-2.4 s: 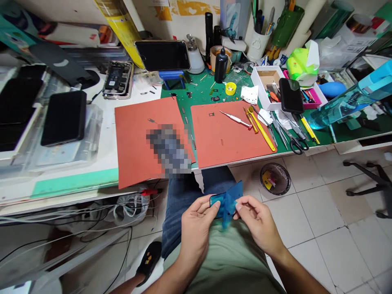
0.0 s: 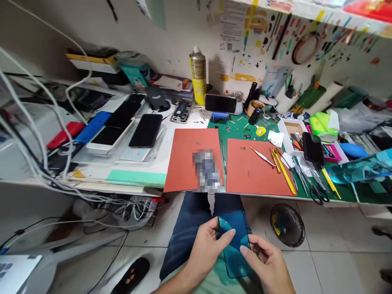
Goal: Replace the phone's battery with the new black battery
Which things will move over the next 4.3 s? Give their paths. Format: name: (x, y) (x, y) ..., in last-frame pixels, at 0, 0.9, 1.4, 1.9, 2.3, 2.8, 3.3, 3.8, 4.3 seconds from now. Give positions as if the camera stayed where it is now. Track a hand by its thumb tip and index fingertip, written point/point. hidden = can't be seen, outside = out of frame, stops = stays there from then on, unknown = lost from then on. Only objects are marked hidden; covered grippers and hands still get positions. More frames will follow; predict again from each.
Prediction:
blue translucent adhesive sheet: (235, 243) (211, 179) (208, 176) (208, 174) (209, 176) (208, 175) (208, 175) (207, 175) (205, 172)
left hand: (238, 229)/(236, 228) (182, 160)/(185, 160) (184, 158)/(190, 154) stops
right hand: (243, 245)/(240, 245) (217, 171)/(221, 182) (213, 168)/(215, 180) (213, 166)/(215, 177) (213, 169)/(216, 178) (213, 168)/(215, 178) (213, 167)/(215, 178) (212, 166)/(214, 178) (211, 164)/(213, 177)

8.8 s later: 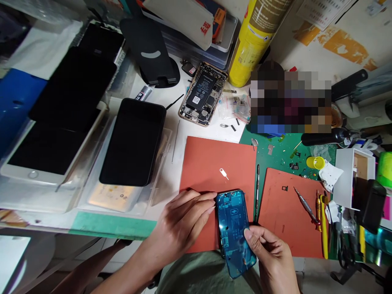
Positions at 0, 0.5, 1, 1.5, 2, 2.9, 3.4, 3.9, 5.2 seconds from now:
left hand: (204, 210)/(215, 205) (204, 210)/(216, 204) (204, 211)/(216, 206) (204, 210)/(216, 204) (209, 214)/(221, 208) (209, 212)/(222, 205) (238, 216)/(244, 196) (238, 214)/(243, 195) (237, 212)/(244, 194)

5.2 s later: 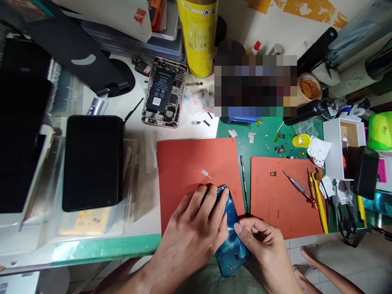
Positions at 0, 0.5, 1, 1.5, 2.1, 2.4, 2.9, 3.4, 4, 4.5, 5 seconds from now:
left hand: (222, 210)/(228, 190) (218, 213)/(228, 194) (218, 215)/(227, 197) (217, 216)/(228, 199) (218, 220)/(230, 204) (217, 220)/(232, 204) (219, 222)/(233, 205) (217, 220)/(232, 204) (219, 223)/(233, 208) (219, 229)/(234, 215) (220, 232)/(236, 218)
right hand: (236, 226)/(233, 236) (236, 226)/(230, 232) (237, 225)/(231, 230) (236, 222)/(231, 231) (236, 218)/(233, 234) (238, 217)/(235, 236) (238, 218)/(233, 235) (241, 227)/(232, 241) (240, 225)/(234, 245) stops

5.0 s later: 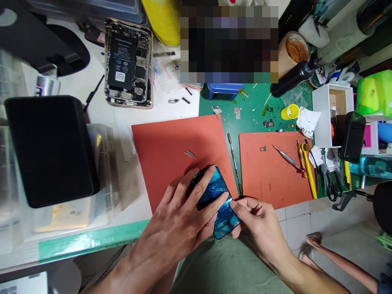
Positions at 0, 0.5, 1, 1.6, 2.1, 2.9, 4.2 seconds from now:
left hand: (213, 209)/(226, 195) (212, 208)/(226, 196) (213, 211)/(229, 199) (218, 219)/(232, 206) (220, 220)/(234, 206) (219, 224)/(236, 208) (203, 224)/(222, 209)
right hand: (231, 199)/(230, 218) (234, 207)/(232, 226) (233, 206)/(233, 225) (233, 206)/(233, 226) (236, 209)/(232, 227) (236, 210)/(234, 231) (238, 225)/(241, 222)

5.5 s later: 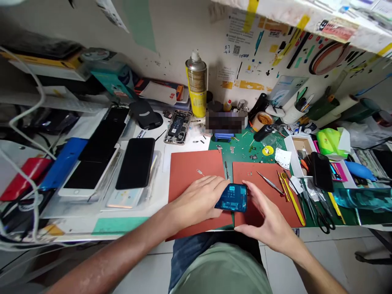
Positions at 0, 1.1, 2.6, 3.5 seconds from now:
blue translucent adhesive sheet: (228, 197) (211, 211) (210, 208) (210, 208)
opened black phone body: (228, 198) (213, 213) stops
left hand: (220, 209)/(232, 191) (212, 191)/(218, 190) (203, 188)/(211, 188) (203, 190)/(207, 192)
right hand: (239, 222)/(242, 185) (223, 190)/(214, 191) (210, 188)/(212, 189) (211, 187)/(211, 188)

